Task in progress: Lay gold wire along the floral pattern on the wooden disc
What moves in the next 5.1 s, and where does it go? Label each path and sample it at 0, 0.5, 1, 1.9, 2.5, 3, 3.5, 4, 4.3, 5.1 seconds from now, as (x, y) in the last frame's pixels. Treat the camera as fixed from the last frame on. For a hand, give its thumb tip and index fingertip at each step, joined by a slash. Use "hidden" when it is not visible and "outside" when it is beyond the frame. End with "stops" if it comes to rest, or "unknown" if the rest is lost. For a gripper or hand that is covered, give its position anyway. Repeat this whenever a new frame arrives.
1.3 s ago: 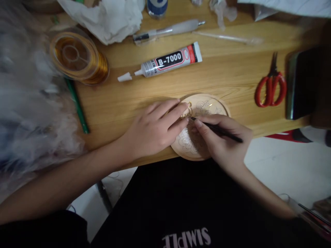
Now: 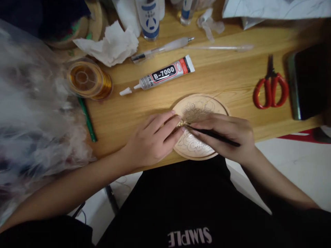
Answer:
black tweezers: (213, 135) (212, 132) (210, 133) (209, 136) (208, 136) (206, 140) (204, 143) (205, 141) (204, 141) (208, 141)
left hand: (175, 135)/(184, 129) (177, 135)/(183, 129) (174, 134)/(182, 130) (177, 133)/(181, 130) (175, 134)/(179, 130) (176, 134)/(183, 130) (175, 135)/(179, 131) stops
right hand: (195, 136)/(189, 130) (192, 133)/(189, 130) (190, 132)/(187, 130) (189, 132)/(189, 131) (189, 133)/(188, 132) (187, 135)/(187, 132) (188, 136)/(187, 132) stops

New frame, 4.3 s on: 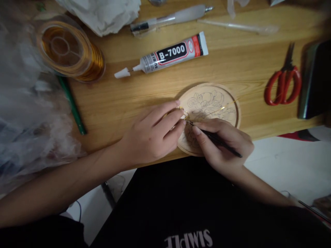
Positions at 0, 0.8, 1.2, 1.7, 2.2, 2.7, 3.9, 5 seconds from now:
black tweezers: (215, 138) (218, 138) (217, 140) (215, 141) (215, 141) (207, 145) (220, 136) (222, 126)
thin gold wire strand: (188, 118) (189, 118) (189, 117) (189, 118) (189, 117) (189, 120) (192, 123) (189, 121)
left hand: (180, 130)/(183, 126) (178, 130)/(184, 126) (179, 129)/(186, 125) (178, 130)/(186, 124) (177, 131)/(186, 124) (186, 150)/(187, 126) (202, 149)/(193, 127) (202, 148)/(189, 125)
right hand: (194, 133)/(194, 127) (196, 132)/(197, 128) (197, 133)/(196, 131) (196, 134)/(194, 130) (196, 133)/(194, 130) (194, 137)/(193, 133) (207, 137)/(201, 134) (202, 122)/(200, 124)

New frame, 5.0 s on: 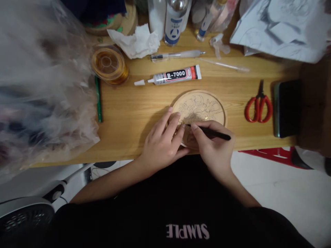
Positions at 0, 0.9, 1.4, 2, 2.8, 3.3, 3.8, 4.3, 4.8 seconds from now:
black tweezers: (208, 131) (235, 129) (233, 120) stops
B-7000 glue tube: (176, 75) (176, 75) (168, 80) (236, 150) (232, 150) (238, 153) (226, 148) stops
small white glue cap: (139, 83) (139, 83) (139, 83) (206, 117) hidden hidden (147, 134) stops
right hand: (192, 125)/(191, 127) (243, 120)/(230, 115) (173, 89)/(170, 73) (242, 157)/(225, 133) (239, 143)/(217, 145) (234, 155)/(217, 139) (211, 143)/(207, 132) (208, 143)/(205, 131) (210, 142)/(203, 135)

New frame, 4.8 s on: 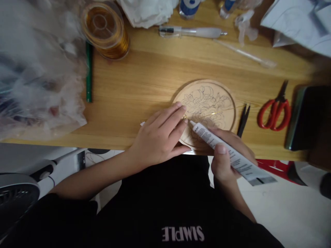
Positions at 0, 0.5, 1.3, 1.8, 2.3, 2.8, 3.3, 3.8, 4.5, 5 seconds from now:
right hand: (215, 143)/(207, 134) (215, 141)/(208, 131) (221, 143)/(213, 131) (220, 140)/(213, 131) (211, 141)/(204, 130) (215, 140)/(208, 129) stops

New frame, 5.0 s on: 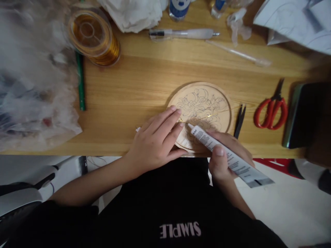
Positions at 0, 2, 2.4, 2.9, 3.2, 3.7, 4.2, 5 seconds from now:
black tweezers: (239, 123) (239, 123) (239, 123) (249, 123) outside (231, 142) (213, 136) (211, 134)
B-7000 glue tube: (227, 156) (133, 93) (135, 91) stops
right hand: (214, 144)/(204, 135) (126, 102)/(131, 91) (246, 112)/(240, 105) (238, 123)/(243, 116) outside/(313, 144) (211, 142)/(212, 123) (201, 136)/(193, 126) (199, 135)/(189, 128)

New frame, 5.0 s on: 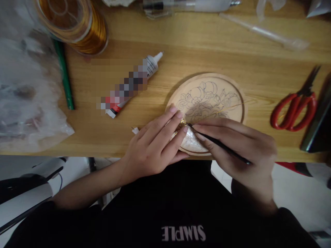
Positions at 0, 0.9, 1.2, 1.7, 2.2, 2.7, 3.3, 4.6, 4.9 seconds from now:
black tweezers: (219, 143) (215, 147) (210, 152) (210, 152) (213, 155) (217, 158) (227, 151) (225, 132) (227, 131)
thin gold wire strand: (185, 123) (184, 123) (185, 124) (186, 123) (188, 125) (191, 123) (192, 125) (186, 122) (187, 121)
left hand: (187, 152)/(187, 130) (189, 151)/(185, 129) (188, 151)/(183, 129) (189, 150)/(183, 129) (195, 152)/(184, 127) (195, 153)/(189, 125) (202, 155)/(188, 124) (184, 145)/(187, 125) (182, 140)/(192, 122)
right hand: (203, 140)/(192, 133) (197, 138)/(191, 132) (195, 140)/(189, 134) (195, 141)/(194, 132) (197, 140)/(193, 134) (198, 141)/(194, 134) (204, 141)/(201, 135) (212, 132)/(198, 135) (209, 132)/(199, 128)

